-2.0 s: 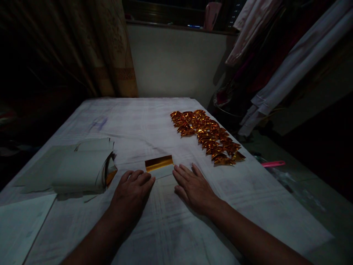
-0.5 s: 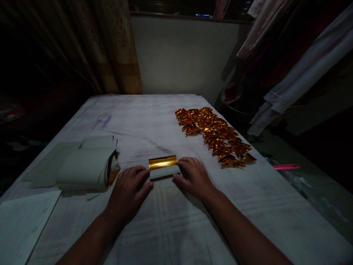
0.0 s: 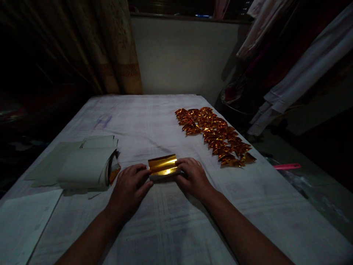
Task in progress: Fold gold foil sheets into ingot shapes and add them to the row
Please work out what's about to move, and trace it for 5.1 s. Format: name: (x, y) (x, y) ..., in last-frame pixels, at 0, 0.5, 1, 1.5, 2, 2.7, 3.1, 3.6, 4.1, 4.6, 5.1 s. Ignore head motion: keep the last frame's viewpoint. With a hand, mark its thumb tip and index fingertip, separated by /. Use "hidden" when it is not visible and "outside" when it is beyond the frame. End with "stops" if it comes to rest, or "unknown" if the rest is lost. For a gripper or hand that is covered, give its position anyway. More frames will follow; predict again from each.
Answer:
gold foil sheet: (163, 167) (166, 179) (166, 177) (165, 177) (163, 174) (163, 173) (163, 177) (161, 175) (161, 174) (162, 161) (162, 163)
left hand: (150, 180)/(151, 173) (149, 177)/(149, 179) (154, 183)/(156, 170) (164, 194)/(162, 172) (162, 188)/(161, 175) (159, 185)/(160, 180) (155, 185)/(159, 183) (153, 177)/(151, 181) (150, 182)/(150, 183) (152, 169)/(152, 169) (152, 167)/(153, 168)
right hand: (177, 174)/(175, 172) (177, 169)/(177, 168) (178, 166)/(177, 152) (175, 175)/(172, 172) (170, 180)/(167, 179) (168, 180)/(168, 176) (169, 179)/(169, 182) (169, 172)/(172, 176) (172, 173)/(174, 174) (172, 160)/(172, 160) (172, 162)/(170, 163)

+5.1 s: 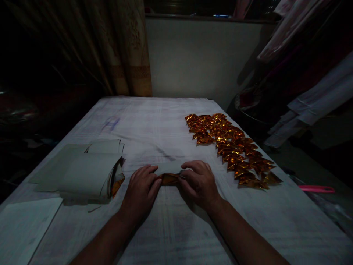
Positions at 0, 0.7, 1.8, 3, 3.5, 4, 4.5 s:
left hand: (159, 180)/(159, 181) (157, 175)/(154, 182) (177, 202)/(178, 179) (158, 181)/(156, 173) (158, 179)/(159, 178) (158, 176)/(157, 179) (160, 174)/(156, 181)

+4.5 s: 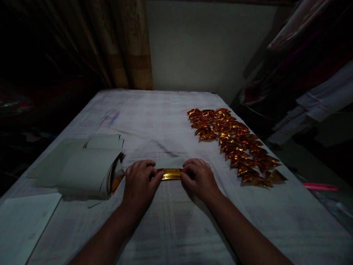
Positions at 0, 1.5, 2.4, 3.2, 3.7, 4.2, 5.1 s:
left hand: (161, 171)/(157, 177) (159, 172)/(155, 179) (163, 177)/(170, 175) (166, 191)/(175, 178) (162, 194)/(170, 180) (154, 196)/(160, 180) (161, 198)/(166, 178)
right hand: (184, 172)/(182, 175) (183, 170)/(184, 174) (184, 170)/(183, 172) (188, 172)/(185, 170) (176, 193)/(175, 171) (166, 194)/(169, 171) (177, 194)/(179, 170)

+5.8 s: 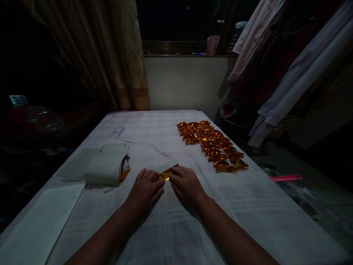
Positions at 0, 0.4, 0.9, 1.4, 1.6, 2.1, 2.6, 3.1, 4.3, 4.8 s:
left hand: (161, 188)/(166, 183) (163, 181)/(163, 181) (161, 179)/(160, 179) (159, 178)/(159, 180) (160, 177)/(159, 180) (158, 179)/(162, 176) (157, 183)/(165, 177) (159, 183)/(164, 179) (156, 184)/(163, 179) (158, 186)/(163, 181)
right hand: (173, 182)/(168, 178) (174, 183)/(168, 178) (167, 180)/(165, 180) (167, 179)/(167, 182) (168, 178)/(167, 180) (168, 176)/(169, 180) (169, 177)/(169, 180) (167, 178)/(169, 179) (167, 181)/(164, 174) (169, 192)/(166, 180)

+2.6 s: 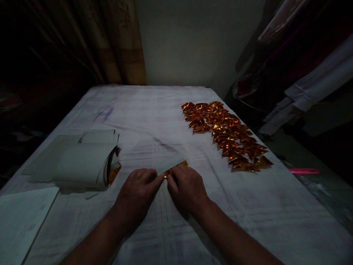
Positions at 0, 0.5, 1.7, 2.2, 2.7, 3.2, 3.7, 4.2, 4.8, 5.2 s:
gold foil sheet: (167, 170) (168, 171) (170, 170) (173, 171) (174, 172) (170, 168) (169, 173) (166, 185) (165, 183) (165, 181)
left hand: (157, 185)/(167, 177) (158, 185)/(164, 180) (155, 187)/(163, 180) (158, 189)/(164, 181) (166, 190)/(171, 179) (161, 181)/(162, 179) (156, 183)/(160, 183) (155, 202)/(171, 188) (158, 203)/(170, 187) (154, 204)/(173, 188)
right hand: (171, 176)/(171, 180) (168, 177)/(172, 179) (168, 182)/(165, 172) (171, 197)/(167, 181) (195, 177)/(188, 167) (185, 180)/(177, 171) (178, 174)/(173, 171) (173, 192)/(173, 191) (174, 189)/(174, 190) (174, 184)/(177, 188)

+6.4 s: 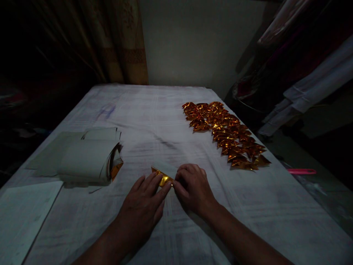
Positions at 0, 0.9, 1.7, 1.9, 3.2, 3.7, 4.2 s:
left hand: (157, 197)/(172, 184) (159, 196)/(171, 184) (161, 194)/(172, 183) (162, 190)/(170, 183) (158, 184)/(159, 178) (160, 186)/(158, 185) (158, 181)/(158, 177)
right hand: (174, 181)/(177, 182) (179, 178)/(176, 180) (178, 185)/(171, 180) (176, 190)/(169, 184) (167, 186)/(170, 182) (174, 179)/(173, 182) (175, 175)/(176, 179)

